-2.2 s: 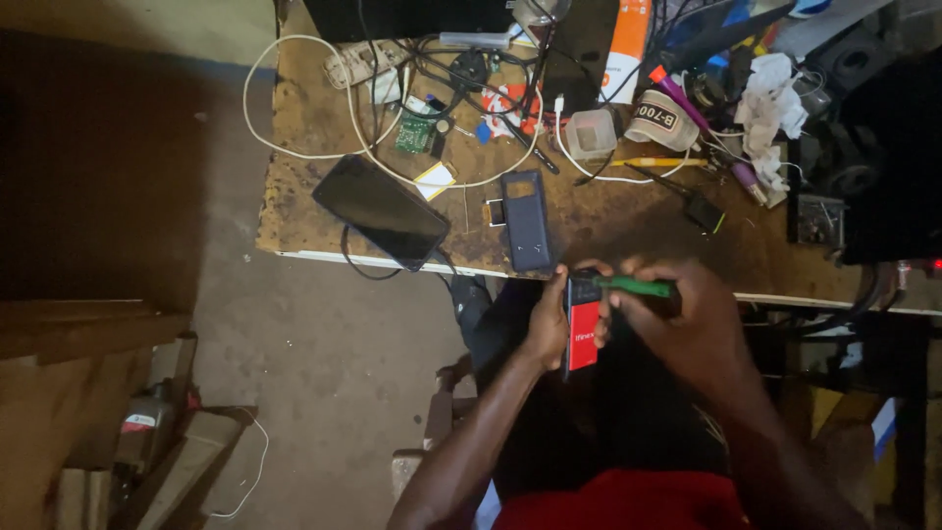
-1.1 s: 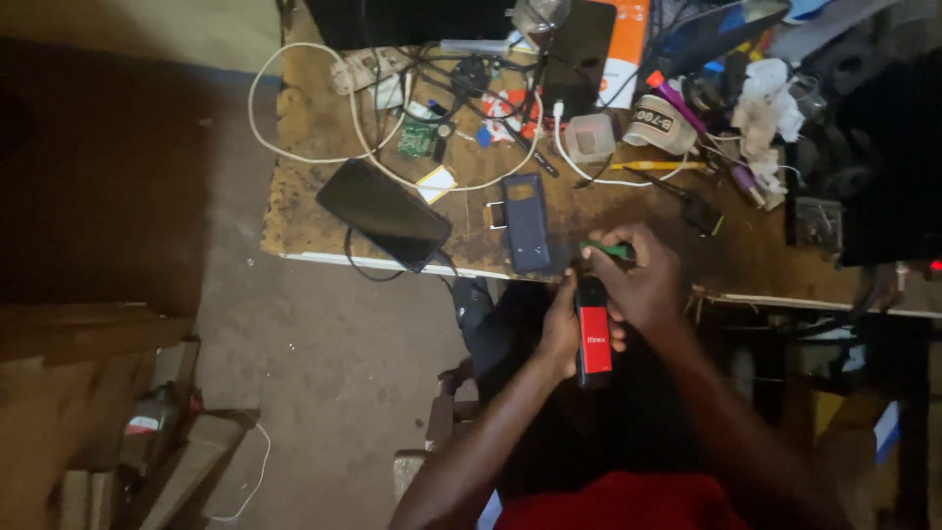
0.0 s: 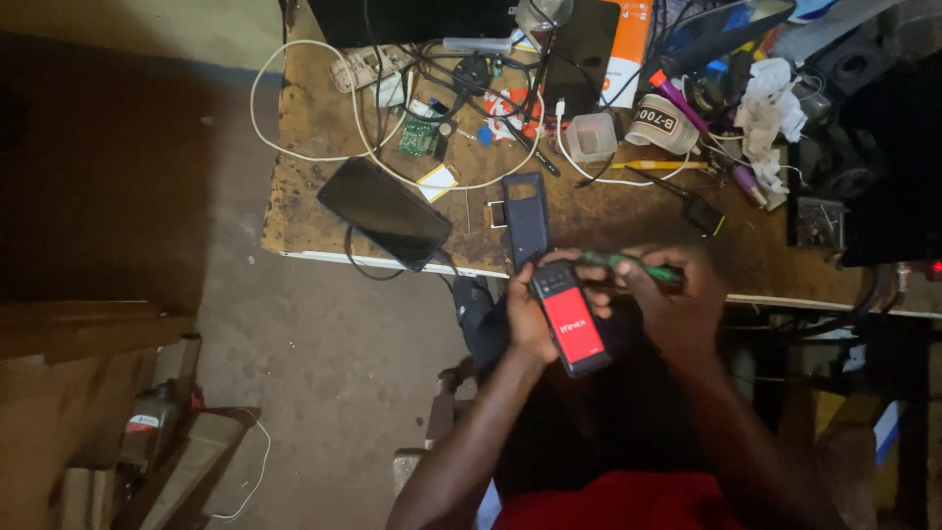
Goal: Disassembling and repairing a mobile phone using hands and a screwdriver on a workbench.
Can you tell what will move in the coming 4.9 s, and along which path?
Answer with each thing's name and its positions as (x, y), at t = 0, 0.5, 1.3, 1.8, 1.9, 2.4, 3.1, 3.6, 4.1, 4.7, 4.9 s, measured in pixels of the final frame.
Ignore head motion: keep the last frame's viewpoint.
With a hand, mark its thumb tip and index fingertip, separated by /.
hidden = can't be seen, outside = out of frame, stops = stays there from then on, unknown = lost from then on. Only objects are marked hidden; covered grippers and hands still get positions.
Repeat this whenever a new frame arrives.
green-handled screwdriver: (626, 265) (634, 279) (630, 299) (635, 292) (635, 292) (634, 293) (636, 289) (640, 287) (637, 280) (631, 280) (628, 280)
left hand: (526, 266)/(576, 256) (522, 271)/(576, 253) (526, 267)/(573, 261) (517, 267)/(564, 258) (517, 266)/(565, 257) (522, 267)/(573, 254) (533, 268)/(580, 270) (545, 268)/(589, 271) (544, 268)/(585, 269) (531, 264)/(576, 264) (531, 264)/(574, 262)
right hand: (614, 264)/(641, 260) (628, 275)/(656, 277) (616, 305)/(635, 304) (639, 301)/(658, 301) (638, 302)/(657, 300) (634, 299)/(651, 298) (621, 304)/(639, 286) (627, 290)/(649, 284) (628, 279)/(654, 273) (619, 279)/(645, 265) (615, 287)/(636, 271)

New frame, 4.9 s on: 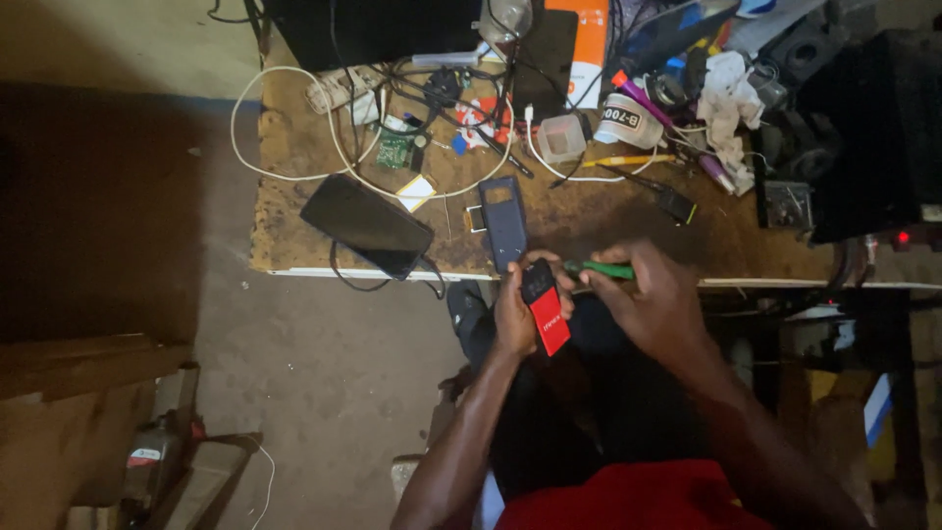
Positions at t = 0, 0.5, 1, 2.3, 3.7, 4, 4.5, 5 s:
small phone with red battery: (546, 309) (558, 304) (554, 294) (569, 301) (571, 306) (565, 300) (579, 313) (591, 318)
green-handled screwdriver: (602, 269) (674, 273) (588, 318) (594, 318) (600, 319) (599, 320) (661, 242) (585, 245)
left hand: (512, 263)/(554, 258) (515, 260)/(549, 241) (521, 267)/(544, 251) (577, 294)/(577, 268) (583, 301)/(580, 265) (560, 289)/(567, 260) (557, 271)/(597, 312) (583, 277)/(613, 310)
right hand: (590, 277)/(608, 261) (675, 259)/(664, 247) (563, 327)/(578, 309) (581, 328)/(586, 301) (572, 329)/(576, 301) (569, 337)/(577, 303) (671, 245)/(692, 230) (577, 245)/(594, 232)

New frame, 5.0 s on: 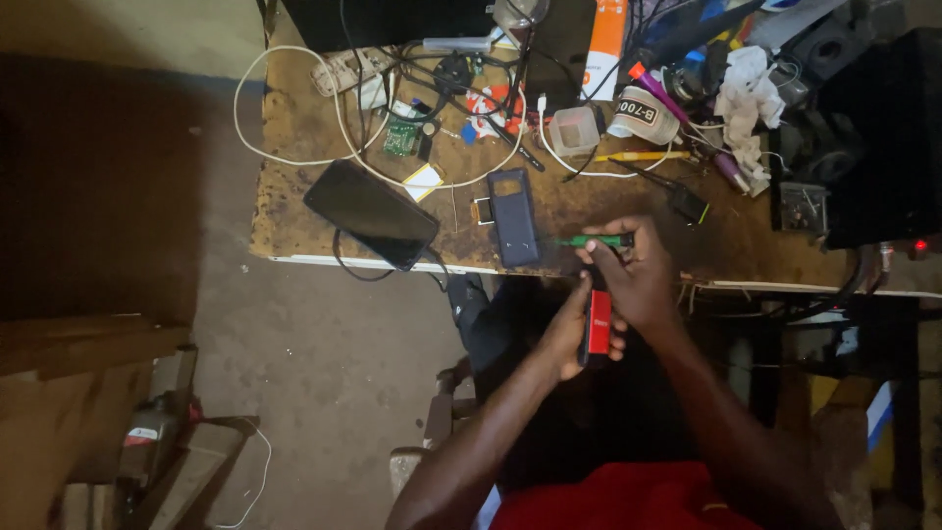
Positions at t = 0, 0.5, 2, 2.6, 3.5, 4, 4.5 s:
small phone with red battery: (596, 317) (599, 313) (534, 257) (533, 260) (526, 260) stops
green-handled screwdriver: (593, 241) (599, 242) (603, 311) (593, 323) (584, 336) (589, 333) (583, 328)
left hand: (589, 274)/(618, 308) (597, 280)/(619, 311) (496, 245)/(557, 253) (504, 245)/(559, 255) (467, 256)/(544, 246) (467, 257)/(544, 249) (459, 255)/(540, 246)
right hand: (586, 242)/(604, 229) (589, 242)/(606, 230) (603, 310)/(625, 298) (581, 329)/(606, 315) (569, 344)/(582, 337) (582, 342)/(593, 326) (567, 329)/(583, 316)

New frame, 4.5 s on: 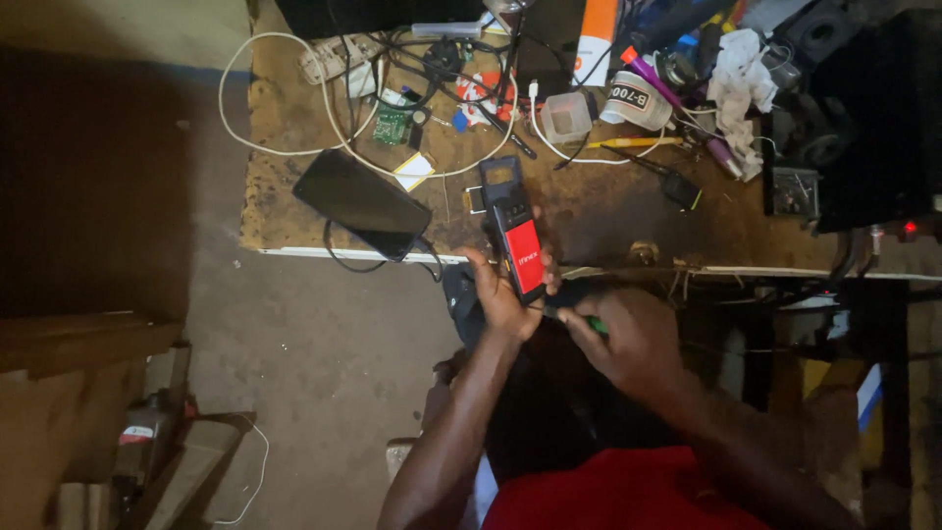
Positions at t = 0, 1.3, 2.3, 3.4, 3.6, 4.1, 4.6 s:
small phone with red battery: (520, 250) (523, 253) (427, 227) (463, 224) (463, 224) (465, 225) (481, 228)
green-handled screwdriver: (580, 318) (576, 318) (575, 250) (587, 273) (585, 273) (588, 276) (597, 273)
left hand: (455, 245)/(537, 236) (466, 248)/(540, 241) (444, 234)/(452, 205) (483, 235)/(485, 210) (483, 236)/(486, 212) (499, 236)/(493, 221) (523, 247)/(514, 221)
right hand: (563, 319)/(580, 306) (561, 327)/(574, 305) (573, 255)/(589, 250) (584, 279)/(606, 276) (585, 280)/(607, 277) (592, 282)/(612, 277) (600, 280)/(623, 276)

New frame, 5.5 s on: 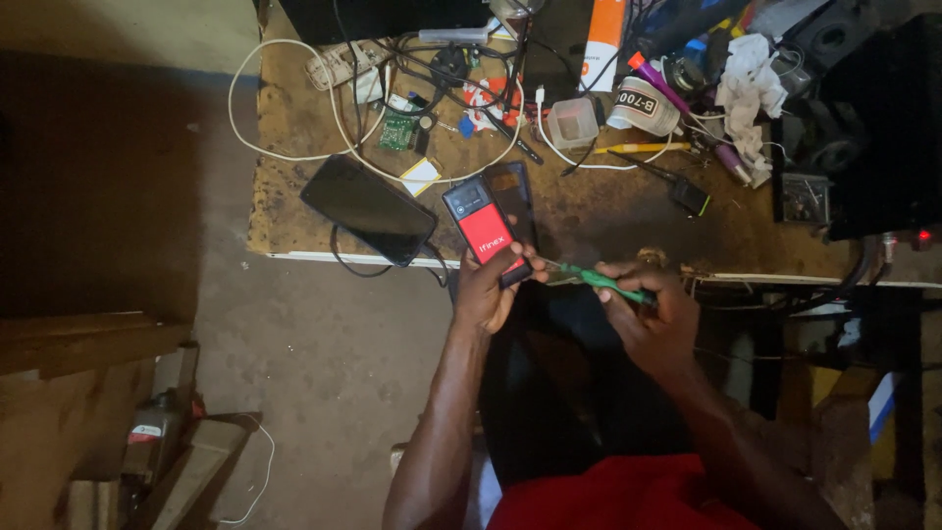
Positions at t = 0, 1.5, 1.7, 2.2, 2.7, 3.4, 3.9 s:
small phone with red battery: (487, 231) (488, 233) (490, 234) (476, 235) (460, 238) stops
green-handled screwdriver: (601, 280) (580, 294) (581, 291) (565, 284) (557, 273) stops
left hand: (524, 247)/(519, 234) (525, 240)/(520, 233) (527, 238)/(522, 232) (513, 237)/(503, 234) (496, 237)/(483, 233) (493, 238)/(479, 235) (488, 241)/(484, 242)
right hand: (599, 288)/(625, 286) (569, 295)/(589, 303) (571, 300)/(574, 281) (550, 286)/(561, 274) (548, 276)/(565, 270) (543, 282)/(557, 264) (540, 279)/(564, 272)

